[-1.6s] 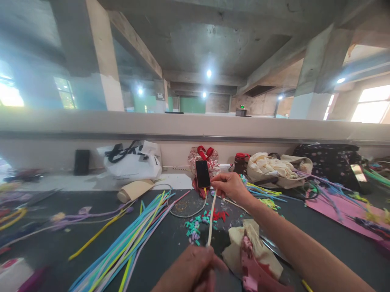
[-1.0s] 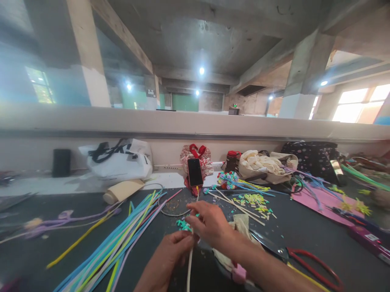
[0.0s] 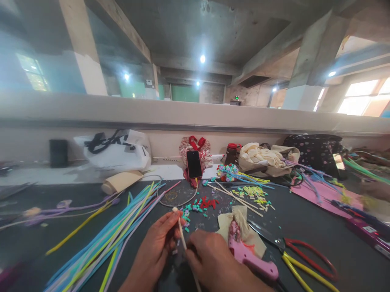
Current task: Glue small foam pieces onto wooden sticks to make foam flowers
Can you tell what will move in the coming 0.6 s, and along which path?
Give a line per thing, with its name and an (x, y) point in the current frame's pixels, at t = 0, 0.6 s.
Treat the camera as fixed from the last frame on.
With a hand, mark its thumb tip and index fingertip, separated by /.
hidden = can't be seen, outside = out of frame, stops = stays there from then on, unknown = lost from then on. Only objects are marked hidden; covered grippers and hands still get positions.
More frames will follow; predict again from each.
cream stick with rounded tip: (185, 247) (183, 257)
right hand: (188, 253)/(187, 256) (250, 234)/(251, 242)

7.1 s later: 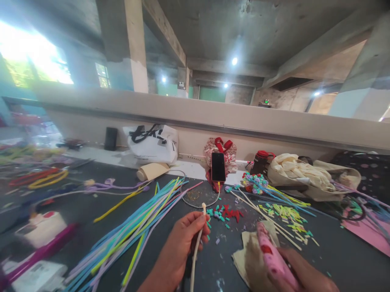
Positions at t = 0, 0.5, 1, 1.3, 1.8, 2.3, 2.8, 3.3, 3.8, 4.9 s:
cream stick with rounded tip: (196, 247) (194, 250) (191, 252) (186, 247) (186, 243) (190, 244) (195, 250) (197, 252) stops
small lilac foam piece: hidden hidden hidden hidden hidden hidden (219, 219) (215, 226) (215, 229) (216, 217)
left hand: (207, 216)/(208, 222) (207, 217)/(207, 223) (208, 219)/(211, 222) (203, 214)/(204, 220) (202, 213)/(204, 220) (205, 214)/(206, 221) (211, 220)/(211, 228) (214, 223)/(214, 233) (214, 222)/(212, 238) (212, 220)/(211, 237)

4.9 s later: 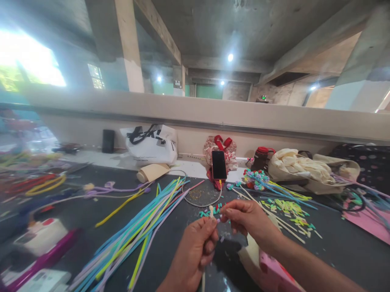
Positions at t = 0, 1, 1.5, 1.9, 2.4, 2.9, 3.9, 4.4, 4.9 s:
cream stick with rounded tip: (205, 250) (228, 242) (230, 243) (230, 244) (227, 237) (223, 240) (213, 248) (210, 232) hidden
pink hot glue gun: (274, 271) (274, 271) (274, 271) (274, 271) (274, 271) (274, 271) (274, 271) (279, 260) (292, 248)
small lilac foam piece: (220, 216) (238, 228) (237, 235) (236, 237) (232, 230) (231, 225) (228, 216) (213, 212) hidden
left hand: (217, 218)/(217, 236) (236, 240)/(235, 256) (234, 245)/(238, 261) (233, 246)/(236, 260) (231, 236)/(231, 252) unknown
right hand: (224, 213)/(221, 217) (241, 225)/(240, 232) (241, 233)/(238, 242) (240, 235)/(238, 245) (248, 221)/(236, 219) (237, 239)/(229, 242) (292, 275)/(288, 274) (293, 283)/(286, 268) (295, 252)/(281, 253)

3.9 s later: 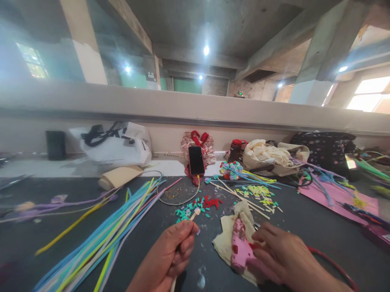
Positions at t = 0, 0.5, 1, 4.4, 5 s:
cream stick with rounded tip: (182, 246) (179, 231) hidden (182, 222) (186, 224)
pink hot glue gun: (242, 251) (248, 241) (258, 228) (206, 215) (211, 217)
small lilac foam piece: (197, 211) (182, 209) hidden hidden hidden
left hand: (193, 223)/(197, 232) (200, 231)/(204, 234) unknown
right hand: (256, 251)/(254, 250) (257, 257)/(252, 246) (257, 230)/(248, 233) (261, 174)/(253, 167) (245, 210)/(236, 209)

